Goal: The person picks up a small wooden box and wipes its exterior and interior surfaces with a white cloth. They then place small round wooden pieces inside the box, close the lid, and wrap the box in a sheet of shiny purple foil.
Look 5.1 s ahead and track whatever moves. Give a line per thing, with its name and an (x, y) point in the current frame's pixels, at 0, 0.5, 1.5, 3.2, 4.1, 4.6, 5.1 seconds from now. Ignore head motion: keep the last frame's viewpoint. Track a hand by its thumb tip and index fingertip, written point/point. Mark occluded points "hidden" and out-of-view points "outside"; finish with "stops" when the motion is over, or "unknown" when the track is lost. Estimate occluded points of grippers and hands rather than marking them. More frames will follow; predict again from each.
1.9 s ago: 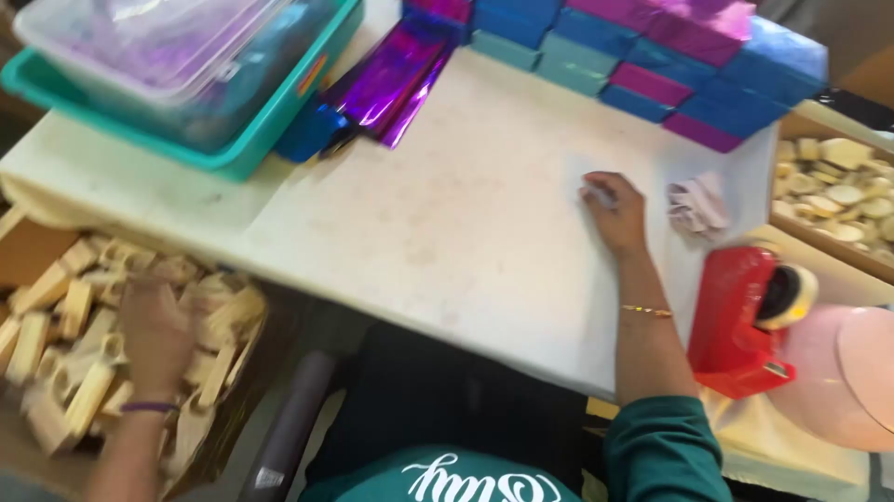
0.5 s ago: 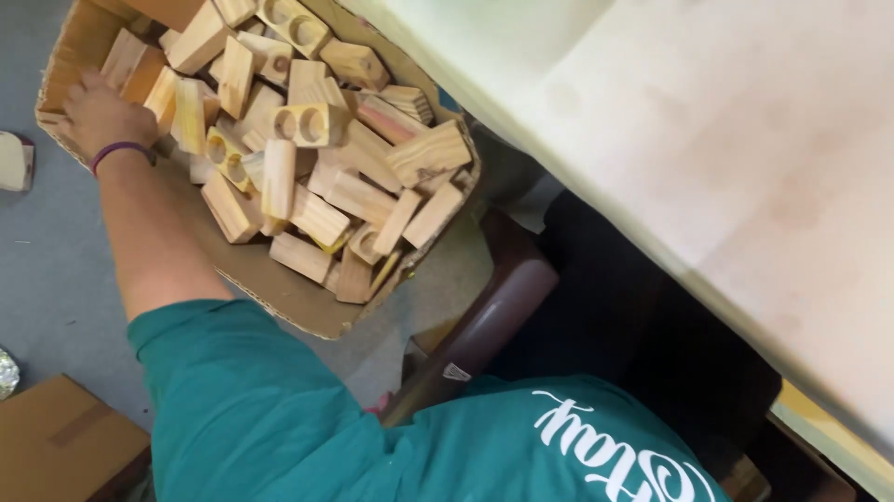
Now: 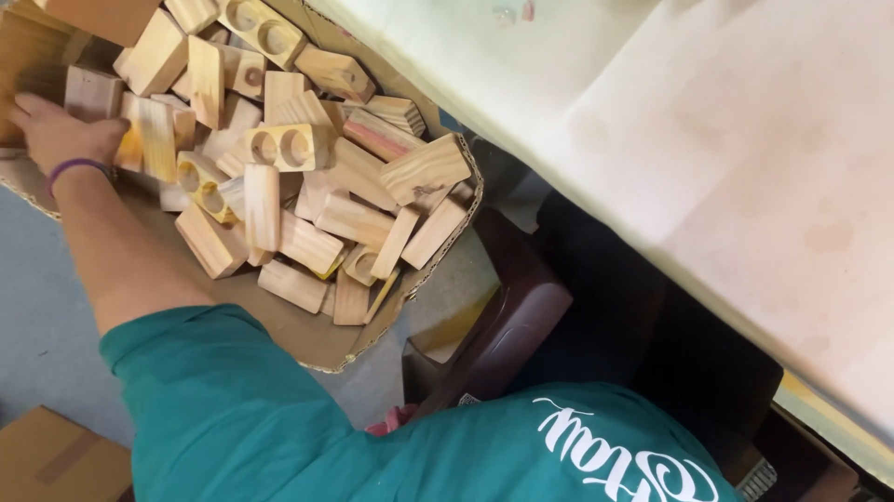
brown wooden box with striped sides: (106, 17) outside outside hidden hidden hidden hidden
pinkish-brown square wooden box: (98, 109) (163, 133) (832, 305) outside outside hidden hidden
left hand: (122, 125)/(32, 97) (188, 163)/(143, 160) outside unknown

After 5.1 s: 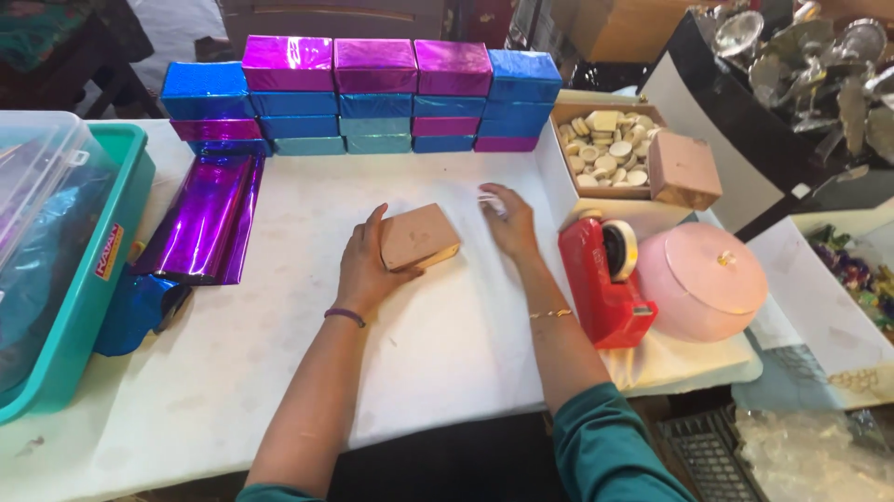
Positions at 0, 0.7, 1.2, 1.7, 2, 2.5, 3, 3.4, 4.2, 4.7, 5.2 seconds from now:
pale pinkish-white cloth: (492, 204) (425, 214) (442, 204) (447, 206) (452, 198) (444, 211) (453, 187) (416, 196) (423, 201) (427, 197) (419, 208)
brown wooden box with striped sides: (418, 238) (431, 219) (423, 226) (411, 224) (428, 231) (431, 235) (437, 220) (410, 223) (423, 244) (437, 248) (409, 225)
left hand: (423, 275)/(384, 205) (437, 250)/(403, 180) (432, 249)/(404, 182) (443, 251)/(383, 178) (448, 262)/(410, 184) (448, 264)/(418, 186) (440, 250)/(455, 210) (433, 239)/(398, 180) (403, 208)/(413, 190) (413, 211)/(414, 193) (396, 203)/(383, 188)
right hand: (484, 204)/(483, 187) (427, 226)/(419, 203) (424, 224)/(420, 199) (431, 221)/(422, 198) (446, 210)/(438, 191) (442, 214)/(436, 191) (442, 206)/(460, 176) (429, 223)/(430, 186) (427, 217)/(431, 181) (438, 213)/(429, 184) (436, 219)/(427, 193)

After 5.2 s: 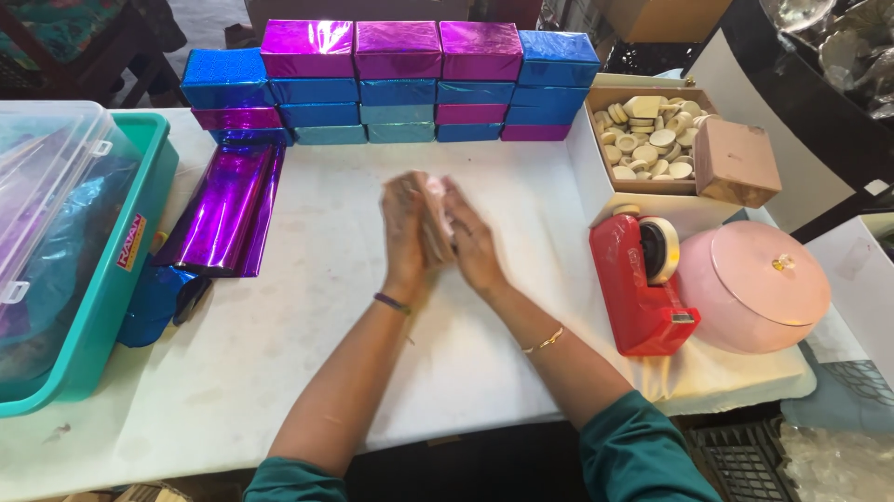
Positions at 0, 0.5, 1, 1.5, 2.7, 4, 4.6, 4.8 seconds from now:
pale pinkish-white cloth: (439, 202) (474, 170) (423, 214) (427, 215) (437, 226) (422, 224) (397, 232) (440, 220)
brown wooden box with striped sides: (427, 220) (469, 243) (409, 216) (407, 216) (438, 240) (417, 226) (380, 212) (445, 247)
left hand: (414, 197)/(402, 180) (468, 217)/(447, 189) (400, 190)/(373, 172) (397, 194)/(372, 172) (411, 211)/(432, 192) (390, 201)/(427, 192) (359, 192)/(382, 181) (424, 213)/(447, 201)
right hand: (456, 214)/(448, 186) (483, 186)/(476, 160) (438, 226)/(431, 199) (441, 227)/(433, 206) (445, 218)/(429, 188) (429, 234)/(411, 200) (414, 241)/(401, 203) (452, 221)/(434, 186)

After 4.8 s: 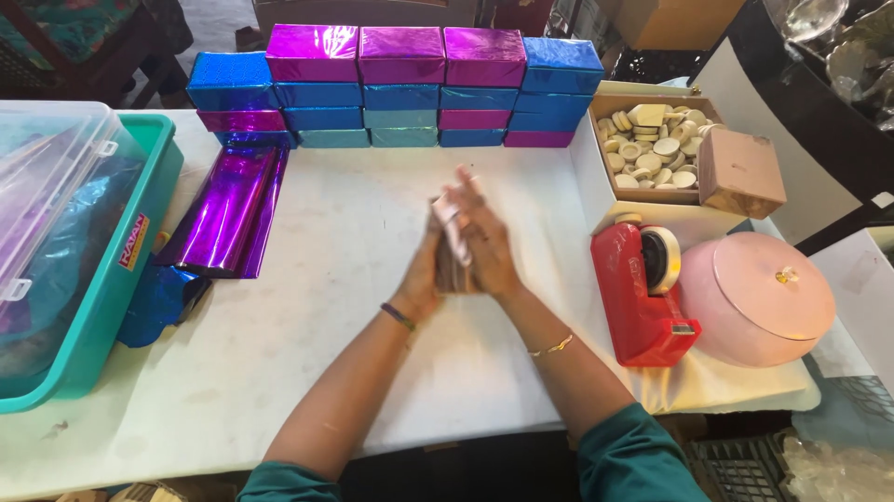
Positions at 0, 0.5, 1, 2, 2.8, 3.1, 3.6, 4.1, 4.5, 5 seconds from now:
pale pinkish-white cloth: (453, 220) (415, 217) (451, 195) (416, 226) (424, 214) (463, 186) (425, 218) (412, 229) (470, 184) (429, 218)
brown wooden box with striped sides: (455, 248) (394, 218) (445, 241) (391, 216) (407, 225) (458, 250) (410, 227) (381, 213) (461, 251) (427, 239)
left hand: (436, 213)/(459, 202) (377, 195)/(387, 181) (426, 213)/(425, 191) (372, 194)/(389, 184) (387, 200)/(405, 188) (444, 219)/(457, 203) (390, 200)/(429, 200) (366, 194)/(396, 184) (445, 221)/(462, 209) (400, 207)/(436, 201)
right hand: (464, 221)/(447, 187) (434, 241)/(427, 205) (467, 218)/(460, 191) (433, 240)/(426, 216) (441, 231)/(432, 210) (477, 208)/(468, 178) (438, 244)/(427, 212) (429, 252)/(420, 223) (479, 211)/(471, 174) (439, 232)/(426, 201)

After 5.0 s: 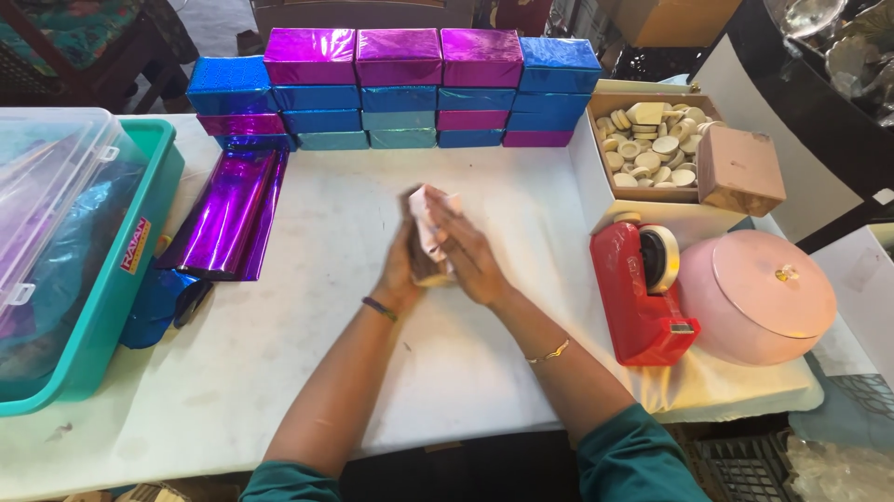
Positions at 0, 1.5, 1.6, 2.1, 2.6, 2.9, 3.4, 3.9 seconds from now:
pale pinkish-white cloth: (432, 219) (470, 202) (462, 199) (469, 185) (470, 180) (457, 203) (458, 227) (462, 227)
brown wooden box with striped sides: (430, 240) (436, 217) (435, 214) (438, 215) (444, 222) (445, 227) (445, 244) (444, 244)
left hand: (403, 208)/(439, 202) (450, 237)/(403, 177) (452, 243)/(407, 176) (462, 254)/(415, 174) (456, 256)/(442, 196) (453, 255)/(449, 225) (459, 251)/(455, 216) (463, 260)/(450, 217)
right hand: (442, 233)/(429, 202) (471, 215)/(471, 192) (464, 218)/(464, 194) (471, 211)/(474, 179) (466, 216)/(460, 191) (438, 235)/(428, 210) (432, 240)/(422, 217) (438, 237)/(426, 221)

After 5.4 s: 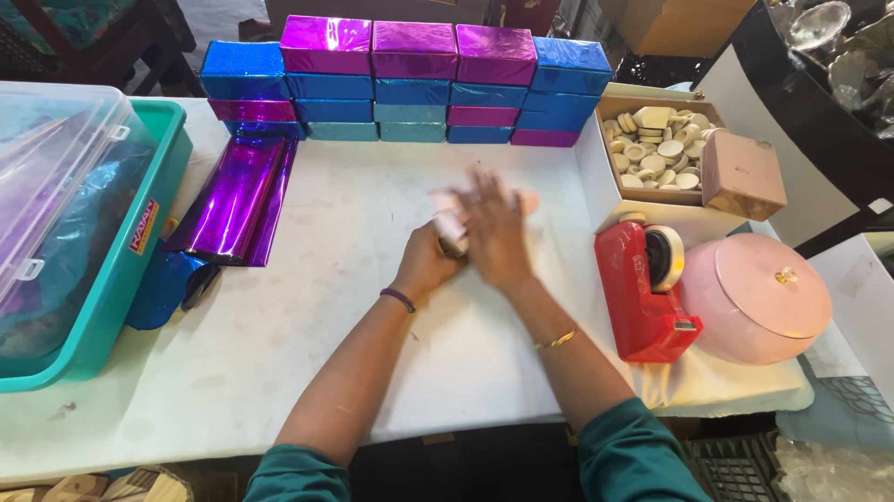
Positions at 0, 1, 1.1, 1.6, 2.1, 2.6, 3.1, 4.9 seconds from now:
pale pinkish-white cloth: (475, 213) (486, 201) (469, 215) (477, 215) (483, 212) (475, 209) (477, 197) (447, 217)
brown wooden box with striped sides: (458, 234) (470, 233) (461, 235) (466, 233) (469, 237) (463, 229) (463, 225) (440, 243)
right hand: (477, 217)/(459, 188) (487, 203)/(479, 183) (457, 222)/(447, 198) (470, 213)/(460, 189) (472, 216)/(467, 187) (472, 215)/(466, 184) (484, 206)/(477, 182) (439, 233)/(429, 209)

